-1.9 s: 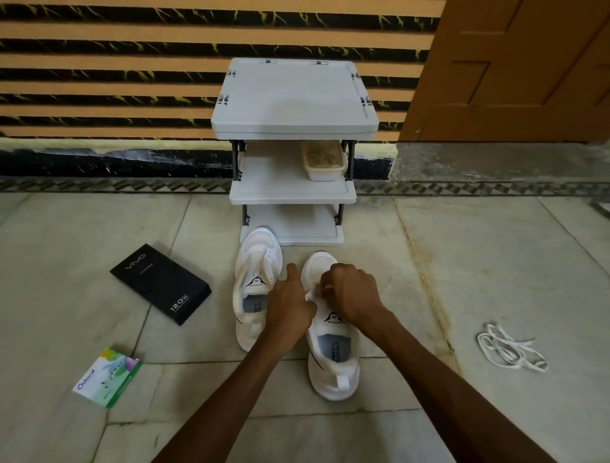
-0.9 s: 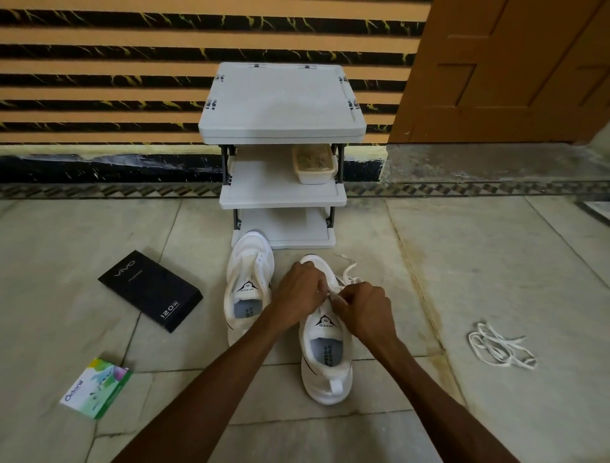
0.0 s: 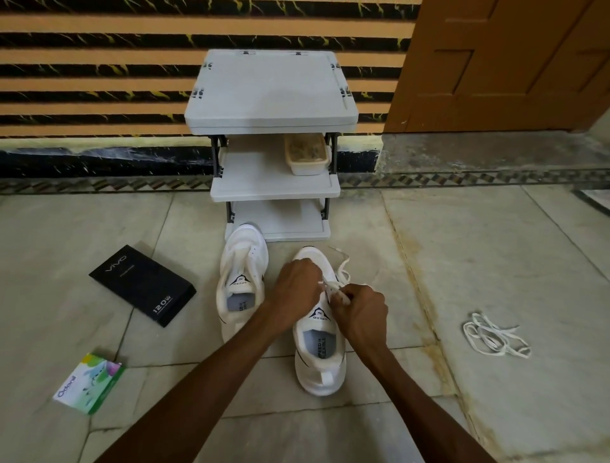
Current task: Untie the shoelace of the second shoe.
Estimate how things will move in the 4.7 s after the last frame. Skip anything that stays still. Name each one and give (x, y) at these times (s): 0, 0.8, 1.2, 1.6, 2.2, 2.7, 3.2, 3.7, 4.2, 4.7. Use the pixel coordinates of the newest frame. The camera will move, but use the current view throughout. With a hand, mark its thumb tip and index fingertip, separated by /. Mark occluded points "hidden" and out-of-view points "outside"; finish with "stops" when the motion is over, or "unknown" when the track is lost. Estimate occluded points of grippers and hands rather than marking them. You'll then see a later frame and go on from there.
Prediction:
white shoelace: (335, 277) (323, 274) (329, 272) (326, 275) (306, 276) (321, 276) (292, 276) (326, 258) (301, 285) (328, 278)
left hand: (322, 282)/(319, 282) (299, 234)/(304, 239) (319, 258)/(320, 257) (312, 280)/(294, 275) (300, 296)/(285, 273) (303, 299)/(289, 282) (304, 300)/(293, 291) (299, 304)/(288, 295) (303, 305)/(290, 301) (299, 307)/(289, 302)
right hand: (336, 290)/(340, 308) (339, 294)/(350, 312) (339, 293)/(344, 309) (336, 296)/(340, 302) (318, 310)/(314, 277) (339, 267)/(339, 271) (316, 278)/(319, 270) (345, 206)/(335, 209) (310, 283)/(315, 285) (324, 238)/(317, 244)

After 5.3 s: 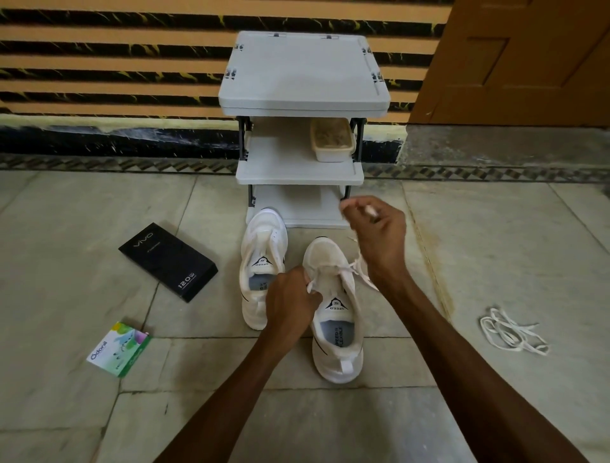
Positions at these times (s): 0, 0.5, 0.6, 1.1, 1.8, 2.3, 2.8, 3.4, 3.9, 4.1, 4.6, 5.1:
white shoelace: (356, 264) (322, 274) (323, 272) (327, 268) (364, 275) (353, 262) (368, 272) (346, 263) (368, 246) (370, 232) (343, 261) (358, 240)
left hand: (318, 290)/(308, 287) (319, 290)/(308, 286) (320, 289)/(308, 275) (318, 285)/(314, 261) (317, 287)/(315, 265) (318, 287)/(327, 266) stops
right hand: (346, 204)/(344, 207) (329, 268)/(328, 268) (330, 266)/(331, 270) (329, 263)/(336, 274) (348, 238)/(345, 240) (355, 275)/(351, 276) (362, 240)/(354, 245) (347, 272)/(353, 283) (369, 218)/(369, 223) (372, 189)/(370, 199) (336, 266)/(353, 278) (362, 195)/(352, 212)

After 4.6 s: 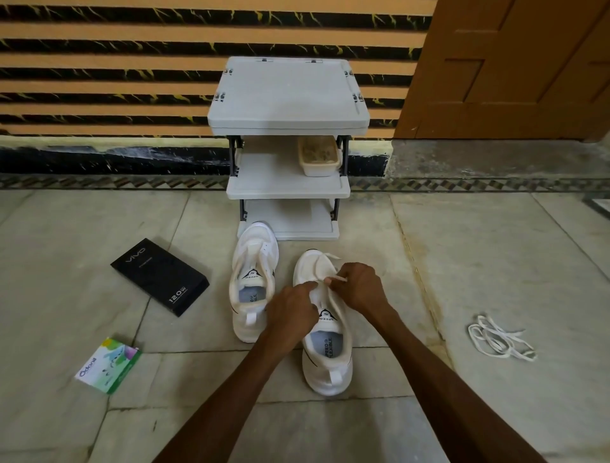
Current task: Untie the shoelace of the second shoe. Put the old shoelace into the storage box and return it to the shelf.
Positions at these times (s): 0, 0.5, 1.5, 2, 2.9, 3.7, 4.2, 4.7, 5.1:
white sneaker: (325, 322) (322, 322) (325, 322) (325, 322) (329, 321) (329, 321) (329, 321) (319, 317) (308, 285)
white shoelace: (330, 271) (338, 251) (348, 273) (354, 295) (402, 290) (480, 326) (494, 330) stops
left hand: (313, 303)/(316, 277) (306, 302)/(316, 278) (310, 305)/(319, 282) (308, 303)/(317, 278) (381, 270)/(386, 267) (422, 311)/(435, 309) (324, 280)/(332, 270) (279, 298)/(268, 261) (279, 296)/(271, 266)
right hand: (325, 277)/(341, 289) (345, 207)/(336, 223) (350, 248)/(348, 252) (351, 300)/(347, 277) (422, 283)/(418, 284) (497, 314)/(498, 315) (358, 298)/(356, 296) (295, 332)/(312, 283) (289, 280)/(303, 255)

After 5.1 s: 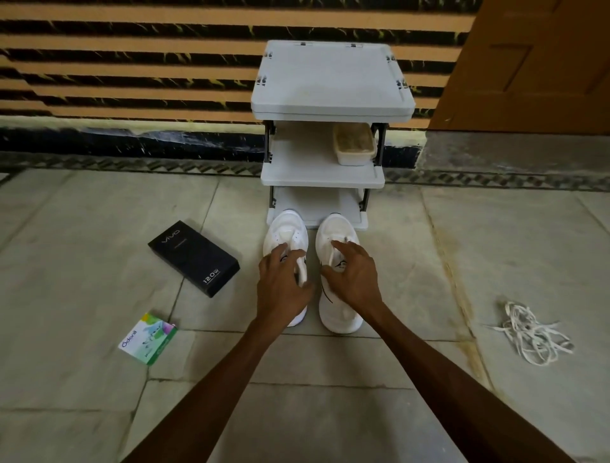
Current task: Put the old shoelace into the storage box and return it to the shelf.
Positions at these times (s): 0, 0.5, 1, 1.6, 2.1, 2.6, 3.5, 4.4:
small white plastic box: (354, 148) (354, 148) (354, 148) (353, 152) (370, 209) (423, 270) (426, 263) (408, 252)
translucent beige lid: (354, 138) (354, 138) (354, 138) (353, 145) (369, 209) (422, 269) (425, 263) (435, 267)
coiled bundle of white shoelaces: hidden hidden hidden hidden (391, 182) (469, 256) (488, 253) (455, 236)
left hand: (311, 283)/(304, 253) (321, 284)/(313, 253) (305, 250)/(303, 236) (329, 158)/(334, 151) (366, 185)/(358, 177) (426, 250)/(415, 247) (424, 231)/(413, 241) (406, 232)/(416, 248)
right hand: (322, 268)/(335, 244) (328, 260)/(339, 245) (340, 240)/(346, 238) (368, 139)/(366, 160) (408, 206)/(404, 205) (446, 264)/(460, 252) (452, 271)/(465, 270) (460, 265)/(468, 253)

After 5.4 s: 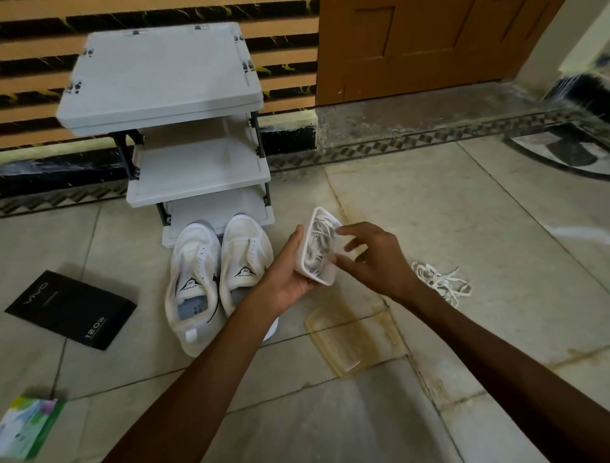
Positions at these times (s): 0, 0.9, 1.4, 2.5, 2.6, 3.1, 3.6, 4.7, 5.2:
white shoelace: (436, 281) (436, 281) (436, 281) (325, 259) (318, 258) (294, 250) (286, 248) hidden hidden
white shoelace: (446, 284) (446, 284) (446, 284) (326, 264) (318, 263) (292, 254) (284, 253) hidden hidden
small white plastic box: (318, 246) (304, 249) (315, 259) (323, 251) (320, 252) (298, 248) (291, 246) (283, 252) (274, 247)
translucent beige lid: (342, 340) (342, 340) (342, 340) (342, 340) (342, 340) (342, 340) (342, 340) (293, 256) (280, 242)
coiled bundle of white shoelaces: (318, 245) (364, 228) (348, 238) stops
left hand: (305, 228)/(327, 237) (290, 232)/(299, 236) (302, 239)/(310, 242) (302, 239)/(324, 240) (297, 242)/(320, 243) (280, 239)/(305, 233) (268, 240)/(293, 234) (268, 238)/(286, 241) (264, 233)/(279, 232)
right hand: (330, 257)/(336, 229) (359, 237)/(373, 233) (391, 254)/(397, 238) (317, 230)/(321, 224) (324, 232)/(320, 228) (341, 224)/(330, 221) (328, 277)/(334, 271) (296, 201)/(287, 221) (280, 225)/(272, 215)

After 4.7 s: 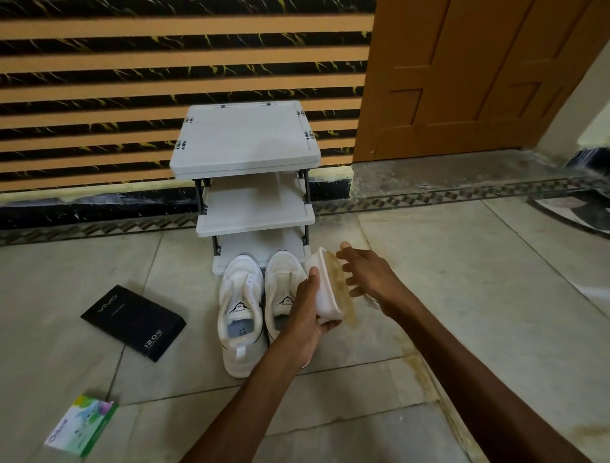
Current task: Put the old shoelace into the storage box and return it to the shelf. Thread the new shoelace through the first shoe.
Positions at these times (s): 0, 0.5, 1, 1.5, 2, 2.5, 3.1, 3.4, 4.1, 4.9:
white shoelace: hidden hidden hidden (309, 262) (307, 278) (304, 279) (286, 256) (285, 221) (280, 184) (282, 186)
white shoelace: hidden hidden hidden (311, 266) (308, 281) (304, 281) (287, 259) (286, 223) (281, 186) (282, 187)
small white plastic box: (326, 284) (320, 279) (316, 273) (311, 264) (310, 279) (306, 279) (289, 257) (287, 221) (284, 191) (283, 192)
translucent beige lid: (340, 286) (328, 274) (325, 268) (311, 263) (310, 279) (305, 278) (288, 256) (286, 220) (282, 184) (282, 184)
left hand: (316, 270)/(328, 276) (314, 266)/(323, 266) (307, 260)/(304, 257) (278, 244)/(301, 247) (273, 237)/(303, 260) (265, 237)/(280, 262) (243, 223)/(261, 241) (261, 223)/(266, 219) (255, 225)/(260, 223) (257, 296)/(251, 278)
right hand: (343, 241)/(333, 257) (328, 259)/(321, 251) (323, 247)/(313, 247) (343, 243)/(341, 245) (335, 240)/(328, 264) (341, 240)/(330, 273) (319, 239)/(317, 264) (314, 235)/(308, 240) (305, 193)/(298, 200) (269, 298)/(279, 277)

